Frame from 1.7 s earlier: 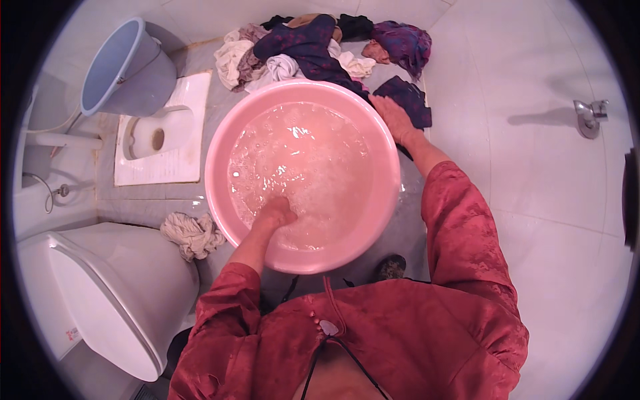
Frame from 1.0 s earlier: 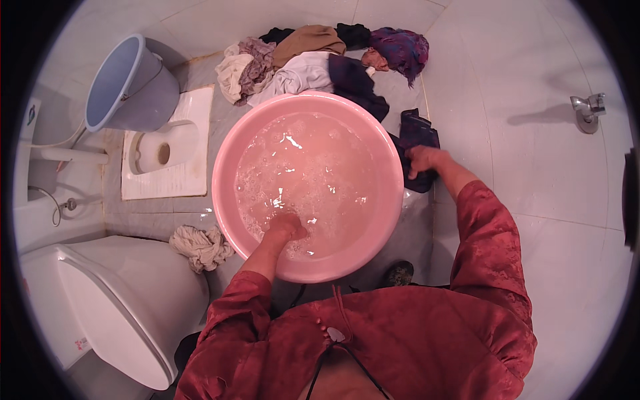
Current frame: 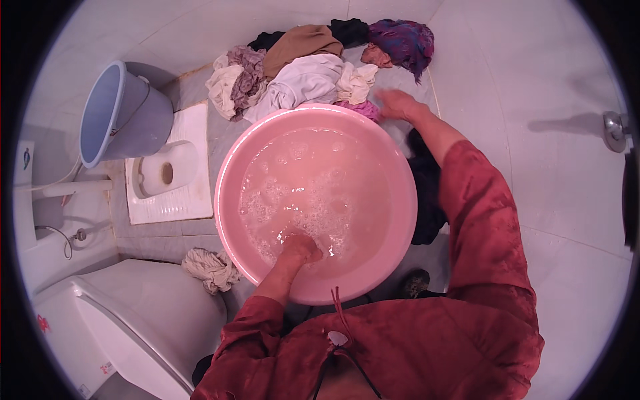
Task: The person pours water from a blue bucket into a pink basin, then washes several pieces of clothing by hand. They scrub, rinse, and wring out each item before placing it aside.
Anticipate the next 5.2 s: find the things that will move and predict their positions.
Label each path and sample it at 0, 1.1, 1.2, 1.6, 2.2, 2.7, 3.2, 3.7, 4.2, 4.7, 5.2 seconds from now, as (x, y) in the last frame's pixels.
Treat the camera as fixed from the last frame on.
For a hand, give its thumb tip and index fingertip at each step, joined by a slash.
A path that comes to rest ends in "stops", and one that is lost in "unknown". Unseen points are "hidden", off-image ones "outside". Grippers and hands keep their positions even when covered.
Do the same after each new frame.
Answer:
small pink-purple cloth: (362, 108) (318, 226) (308, 235) (344, 167) (319, 178) (311, 202) (285, 210) (320, 181) (301, 183) (280, 223) (327, 180)
cream-white cloth: (356, 82) (356, 210) (323, 222) (295, 275) (298, 299) stops
left hand: (314, 252)/(308, 250) (284, 197)/(303, 193) (284, 204)/(299, 197) (285, 234)/(283, 232) (315, 227)/(311, 218) (276, 199)/(285, 195) (263, 195)/(291, 185) (277, 187)/(282, 185) (277, 195)/(297, 194) (264, 198)/(290, 192) (290, 196)/(290, 192)
right hand: (383, 125)/(380, 107) (317, 251)/(297, 230) (309, 260)/(289, 245) (348, 183)/(354, 162) (316, 179)/(313, 172) (332, 192)/(332, 181) (261, 273)/(261, 260) (340, 165)/(347, 163) (309, 201)/(307, 188) (259, 250)/(263, 233) (337, 160)/(347, 147)

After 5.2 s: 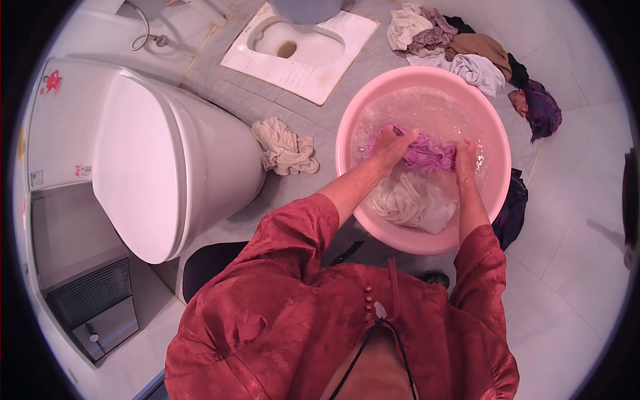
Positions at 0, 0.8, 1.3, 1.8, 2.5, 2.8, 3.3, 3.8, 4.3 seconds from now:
small pink-purple cloth: (424, 152) (399, 147) (428, 151) (422, 148) (408, 147) (422, 149) (406, 146) (384, 145) (408, 138)
left hand: (416, 135)/(408, 135) (388, 118)/(406, 130) (409, 117)/(406, 126) (407, 125)/(404, 137) (402, 135)/(408, 138) (407, 122)/(398, 125) (396, 122)/(405, 137) (385, 128)/(401, 131) (405, 127)/(390, 129)
right hand: (446, 142)/(456, 140) (369, 174)/(370, 166) (445, 139)/(450, 141) (431, 145)/(431, 139) (404, 127)/(406, 123) (439, 134)/(447, 137) (412, 148)/(413, 138) (380, 143)/(389, 133) (419, 143)/(424, 144)

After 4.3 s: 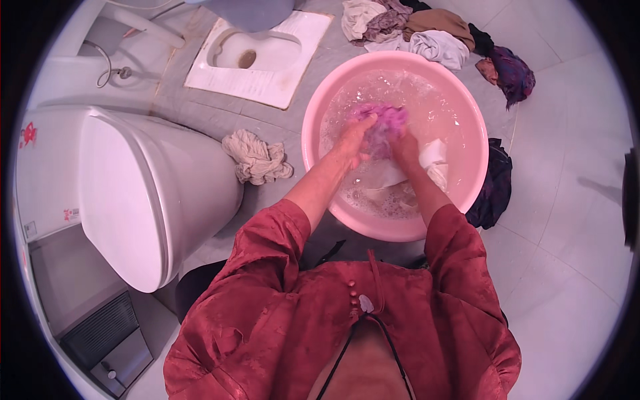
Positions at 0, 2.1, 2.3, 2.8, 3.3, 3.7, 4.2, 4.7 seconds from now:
small pink-purple cloth: (382, 125) (407, 167) (396, 170) (454, 143) (518, 113) stops
cream-white cloth: (425, 172) (425, 172) (425, 172) (432, 162) (437, 155) (401, 165) (370, 160) (385, 141)
left hand: (378, 114)/(365, 118) (416, 169)/(416, 163) (401, 163)/(390, 153) (430, 166)/(422, 132) (386, 173)/(378, 150) (385, 141)/(395, 159) (364, 137)/(378, 137) (388, 128)/(378, 134)
right hand: (397, 129)/(403, 128) (387, 122)/(393, 123) (379, 122)/(388, 119) (456, 131)/(442, 125) (448, 142)/(459, 120) (390, 155)/(391, 143) (350, 155)/(357, 145) (397, 154)/(410, 136)

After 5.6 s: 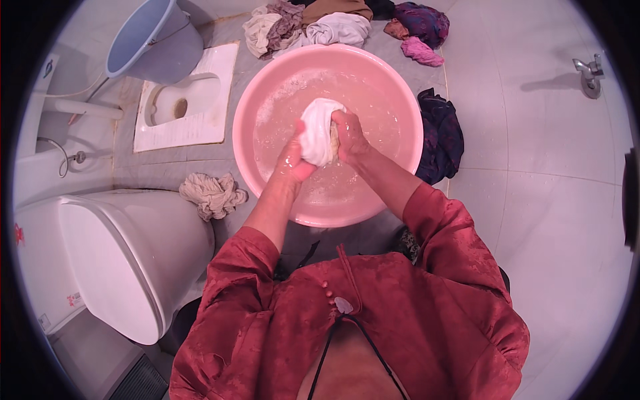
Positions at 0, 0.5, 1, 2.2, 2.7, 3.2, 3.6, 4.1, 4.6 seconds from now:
dark navy patterned garment: (441, 135) (441, 135) (441, 135) (441, 135) (442, 131) (447, 111) (346, 113) (338, 120) (327, 124)
cream-white cloth: (321, 131) (315, 140) (348, 131) (426, 46) (418, 35) stops
left hand: (304, 119)/(320, 120) (340, 146)/(334, 131) (344, 130)/(346, 120) (343, 132)/(329, 116) (351, 170)/(343, 149) (390, 178)/(379, 129) (363, 145)/(356, 117) (306, 130)/(294, 100) (328, 177)/(319, 127)
right hand: (326, 116)/(319, 106) (319, 137)/(311, 125) (346, 106)/(323, 101) (447, 48)/(438, 47) (412, 170)/(422, 141) (468, 108)/(453, 102) (367, 130)/(345, 109) (390, 124)/(389, 129) (348, 162)/(345, 124)

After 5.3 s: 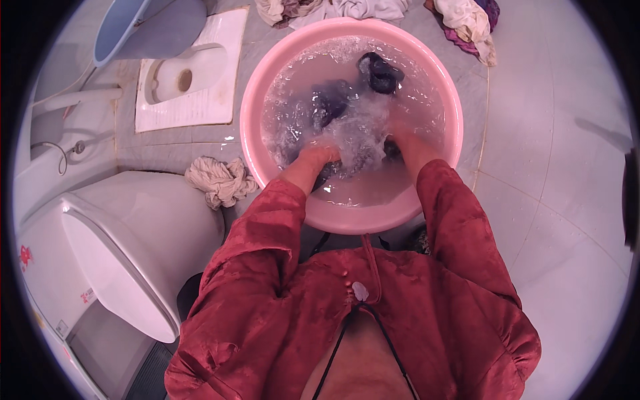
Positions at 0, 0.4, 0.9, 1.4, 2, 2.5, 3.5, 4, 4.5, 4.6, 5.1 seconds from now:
dark navy patterned garment: (340, 115) (340, 139) (336, 190) (355, 141) (364, 111) (352, 121) (353, 142) (365, 144) (370, 145) (373, 163) (344, 125)
left hand: (339, 153)/(334, 148) (332, 132)/(324, 106) (335, 134)/(339, 91) (311, 140)/(307, 117) (331, 165)/(329, 128) (331, 128)/(325, 117) (328, 119)/(333, 100) (349, 174)/(347, 120) (342, 148)/(343, 127) (340, 138)/(343, 130) (315, 96)/(302, 101)
right hand: (379, 118)/(378, 109) (358, 129)/(365, 102) (355, 190)/(317, 135) (385, 154)/(368, 122) (348, 157)/(347, 135) (361, 125)/(366, 115) (401, 103)/(387, 98) (368, 129)/(374, 103) (354, 131)/(356, 116) (355, 127)/(359, 116) (353, 85)/(355, 81)

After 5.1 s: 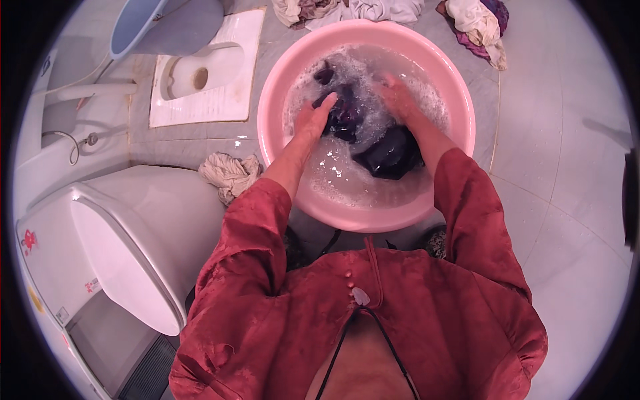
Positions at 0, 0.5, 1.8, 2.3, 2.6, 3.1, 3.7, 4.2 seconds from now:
left hand: (337, 94)/(323, 99) (321, 86)/(340, 80) (349, 153)/(349, 131) (349, 101)/(346, 105) (344, 96)/(352, 107) (330, 106)/(307, 80) (325, 87)/(336, 85) (364, 7)/(395, 14)
right hand: (374, 86)/(376, 82) (378, 113)/(353, 104) (365, 131)/(368, 121) (384, 81)/(373, 88) (410, 90)/(416, 93) (448, 76)/(445, 75) (445, 89)/(445, 95) (397, 126)/(386, 74)

